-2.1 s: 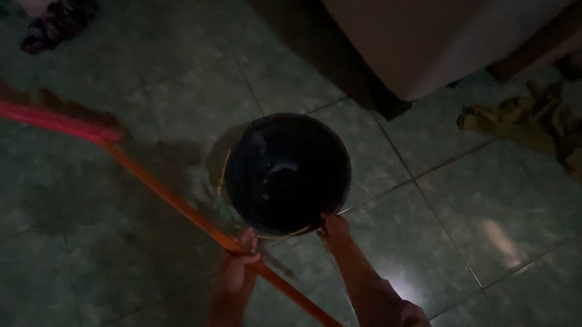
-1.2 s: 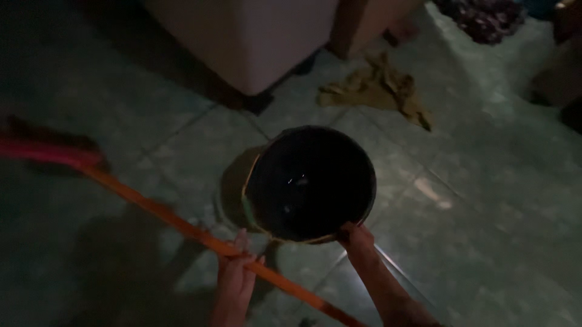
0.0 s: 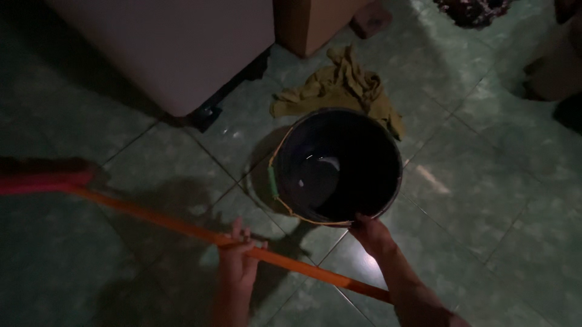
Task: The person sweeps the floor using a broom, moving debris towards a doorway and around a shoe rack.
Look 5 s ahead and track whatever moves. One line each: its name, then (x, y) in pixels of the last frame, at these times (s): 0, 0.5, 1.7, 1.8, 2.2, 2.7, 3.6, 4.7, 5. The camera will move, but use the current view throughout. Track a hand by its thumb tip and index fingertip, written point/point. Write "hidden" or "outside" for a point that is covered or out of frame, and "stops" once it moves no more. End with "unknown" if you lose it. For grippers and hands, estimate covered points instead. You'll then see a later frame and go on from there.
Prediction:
orange-handled broom with pink head: (168, 223) (162, 242) (240, 229) (235, 254) outside (229, 304) outside outside outside
left hand: (250, 242)/(228, 226) (229, 255)/(213, 240) outside/(41, 326) outside outside outside outside outside outside
right hand: (358, 213)/(352, 206) (352, 320)/(346, 311) (292, 303)/(292, 294) (268, 322)/(269, 315) outside outside outside outside outside

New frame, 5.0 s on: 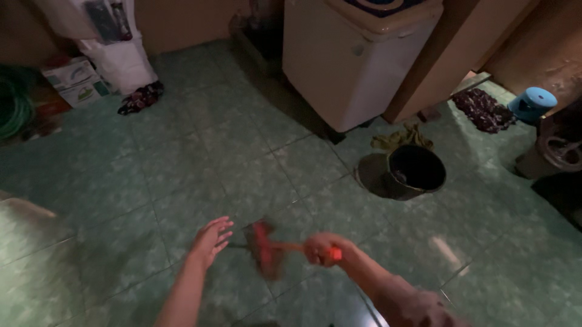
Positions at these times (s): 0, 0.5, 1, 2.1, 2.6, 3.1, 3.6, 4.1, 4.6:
orange-handled broom with pink head: (291, 247) (349, 170) (315, 199) (283, 157) (292, 121) (270, 153) (273, 103) (271, 124) (262, 80)
left hand: (219, 224)/(226, 218) (230, 200)/(234, 195) (241, 187)/(243, 184) (198, 141)/(203, 141) (185, 126)/(193, 125) (181, 126)/(194, 129) (183, 116)/(194, 118) (193, 105)/(202, 107) (190, 91)/(201, 94)
right hand: (304, 249)/(301, 256) (372, 185)/(374, 189) (322, 216)/(323, 215) (287, 174)/(291, 176) (320, 130)/(323, 135) (259, 166)/(266, 170) (302, 112)/(301, 117) (272, 137)/(272, 140) (288, 91)/(288, 95)

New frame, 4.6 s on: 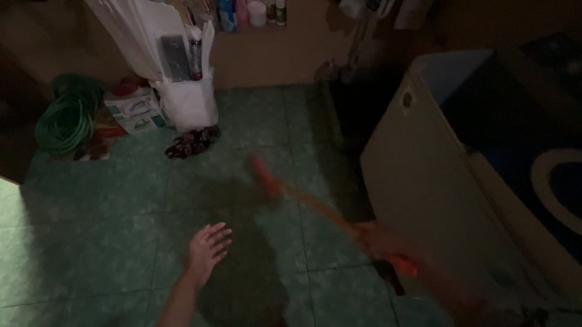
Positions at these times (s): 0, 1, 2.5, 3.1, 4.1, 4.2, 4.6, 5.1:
orange-handled broom with pink head: (318, 209) (285, 182) (254, 145) (226, 140) (204, 179) (221, 182) (193, 260) outside
left hand: (208, 226)/(224, 225) (192, 187)/(206, 185) (160, 209)/(173, 199) (138, 248)/(151, 236) outside outside outside outside
right hand: (349, 241)/(347, 246) (332, 193)/(327, 194) (262, 185)/(268, 186) (259, 150)/(264, 155) (236, 173)/(240, 176) (242, 185)/(245, 187) (210, 231)/(212, 236) (193, 289)/(184, 298)

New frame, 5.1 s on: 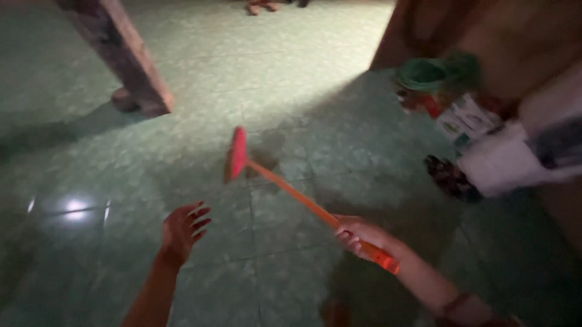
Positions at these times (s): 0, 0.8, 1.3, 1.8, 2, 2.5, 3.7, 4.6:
orange-handled broom with pink head: (296, 193) (257, 204) (269, 169) (275, 216) (309, 181) (280, 216) (162, 258) (116, 212)
left hand: (186, 206)/(200, 204) (153, 275)/(164, 267) (165, 272)/(173, 264) (183, 255)/(190, 251) (201, 260)/(205, 257) (214, 227)/(218, 225) (97, 252)/(114, 251) (63, 233)/(76, 231)
right hand: (340, 229)/(332, 223) (287, 203)/(290, 203) (310, 183)/(303, 178) (311, 203)/(316, 204) (332, 195)/(332, 193) (329, 206)/(329, 210) (202, 247)/(206, 249) (167, 208)/(168, 214)

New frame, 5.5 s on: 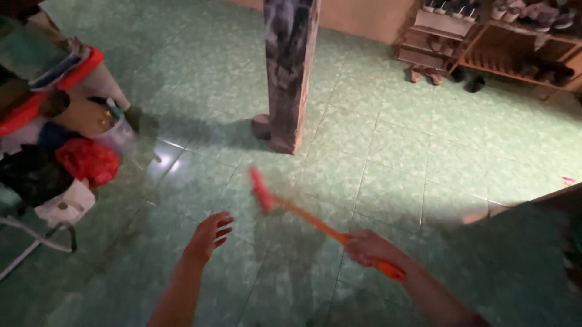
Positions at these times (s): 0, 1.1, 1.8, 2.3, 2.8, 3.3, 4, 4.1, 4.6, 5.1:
orange-handled broom with pink head: (312, 220) (260, 157) (371, 150) (331, 171) (388, 158) (359, 194) (372, 166) (361, 178) (388, 213) (458, 320)
left hand: (222, 214)/(229, 214) (234, 132)/(240, 135) (271, 111)/(277, 112) (305, 108)/(311, 113) (315, 101)/(322, 107) (337, 113)/(341, 120) (341, 110)/(343, 118) (347, 112)/(348, 121) (371, 143)/(375, 152) (405, 176)/(404, 184)
right hand: (348, 249)/(342, 248) (290, 187)/(288, 185) (360, 180)/(364, 179) (368, 189)/(362, 193) (374, 182)/(376, 180) (378, 223)/(376, 225) (367, 196)/(362, 196) (370, 217)/(360, 215) (365, 225)/(367, 229) outside

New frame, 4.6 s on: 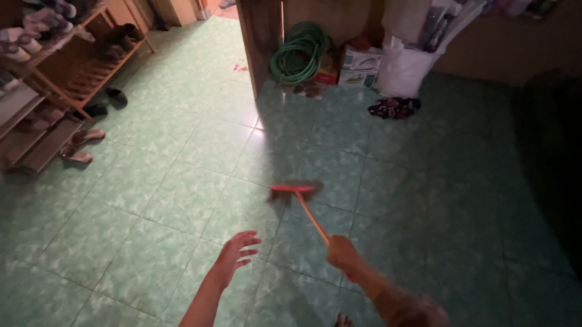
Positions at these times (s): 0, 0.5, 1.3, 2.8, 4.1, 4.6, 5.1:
orange-handled broom with pink head: (315, 221) (419, 187) (331, 182) (424, 129) (351, 127) (387, 97) (313, 107)
left hand: (249, 239)/(256, 233) (287, 203)/(292, 203) (286, 192)/(290, 191) (299, 141)/(304, 141) (291, 129)/(293, 133) (295, 119)/(298, 124) (282, 134)/(285, 136)
right hand: (331, 249)/(332, 245) (441, 231)/(437, 232) (370, 206)/(362, 206) (416, 152)/(419, 159) (360, 139)/(362, 143) (400, 124)/(401, 126) (325, 127)/(326, 129)

